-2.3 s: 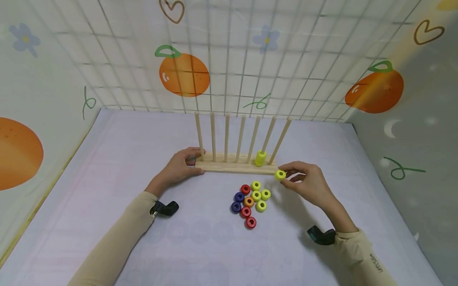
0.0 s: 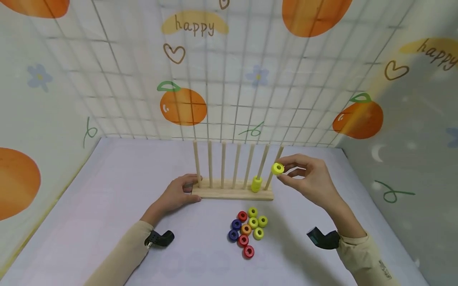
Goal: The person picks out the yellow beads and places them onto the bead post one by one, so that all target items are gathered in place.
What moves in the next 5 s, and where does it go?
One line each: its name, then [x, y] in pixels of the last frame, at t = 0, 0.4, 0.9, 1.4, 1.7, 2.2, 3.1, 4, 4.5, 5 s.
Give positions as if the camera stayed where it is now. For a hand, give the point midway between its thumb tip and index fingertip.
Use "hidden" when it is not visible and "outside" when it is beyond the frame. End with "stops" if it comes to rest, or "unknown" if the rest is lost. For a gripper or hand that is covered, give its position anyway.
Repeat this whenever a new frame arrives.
yellow bead: [278, 168] [277, 163] [275, 157] [272, 150] [269, 145] [269, 142] [259, 175] stops
right hand: [274, 171] [276, 165] [274, 159] [269, 152] [267, 147] [267, 144] [268, 143] [286, 188] [278, 206] [266, 217]

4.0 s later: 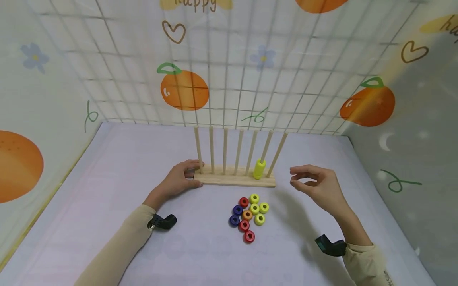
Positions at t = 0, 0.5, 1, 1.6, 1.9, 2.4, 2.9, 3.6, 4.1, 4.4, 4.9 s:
yellow bead: [264, 207] [264, 207] [264, 207] [264, 208] [263, 208] [264, 207] [268, 206] [274, 195] [274, 189] [276, 185] [276, 175]
right hand: [289, 177] [280, 195] [267, 206] [263, 208] [262, 208] [263, 208] [267, 207] [272, 195] [272, 189] [274, 185] [275, 176]

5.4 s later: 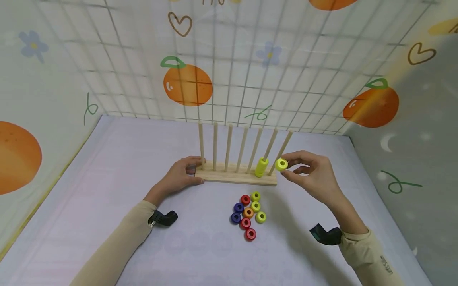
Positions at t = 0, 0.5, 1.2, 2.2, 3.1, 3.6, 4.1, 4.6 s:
yellow bead: [281, 164] [282, 155] [283, 141] [277, 129] [266, 157] stops
right hand: [279, 166] [281, 158] [281, 144] [276, 130] [281, 131] [289, 154] [286, 181] [280, 202]

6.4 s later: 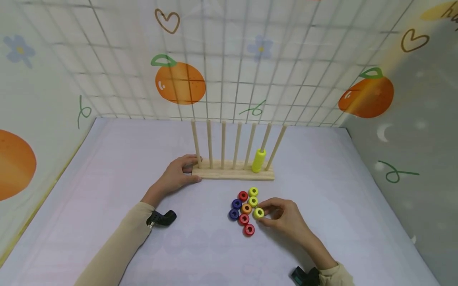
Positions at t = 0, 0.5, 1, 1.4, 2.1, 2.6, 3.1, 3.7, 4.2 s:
yellow bead: [258, 213] [261, 211] [267, 204] [273, 194] [276, 177] [279, 167] [281, 159] [280, 146] [279, 136]
right hand: [256, 214] [258, 212] [265, 203] [271, 194] [274, 178] [277, 170] [281, 161] [280, 149] [278, 137]

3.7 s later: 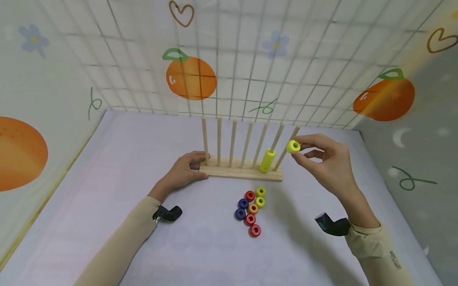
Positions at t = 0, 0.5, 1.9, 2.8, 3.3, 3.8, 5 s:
yellow bead: [293, 147] [293, 136] [284, 123] [272, 148] stops
right hand: [292, 150] [291, 137] [281, 124] [281, 127] [282, 143] [277, 175] [260, 202]

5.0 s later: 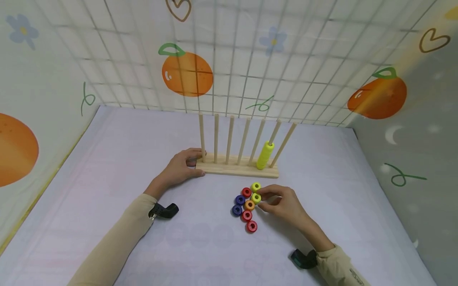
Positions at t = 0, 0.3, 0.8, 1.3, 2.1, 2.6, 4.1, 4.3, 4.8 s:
yellow bead: [256, 198] [255, 198] [257, 198] [263, 197] [278, 186] [283, 176] [293, 151] [293, 149] [293, 140]
right hand: [257, 199] [254, 198] [254, 198] [261, 197] [274, 186] [280, 177] [291, 153] [290, 150] [291, 142]

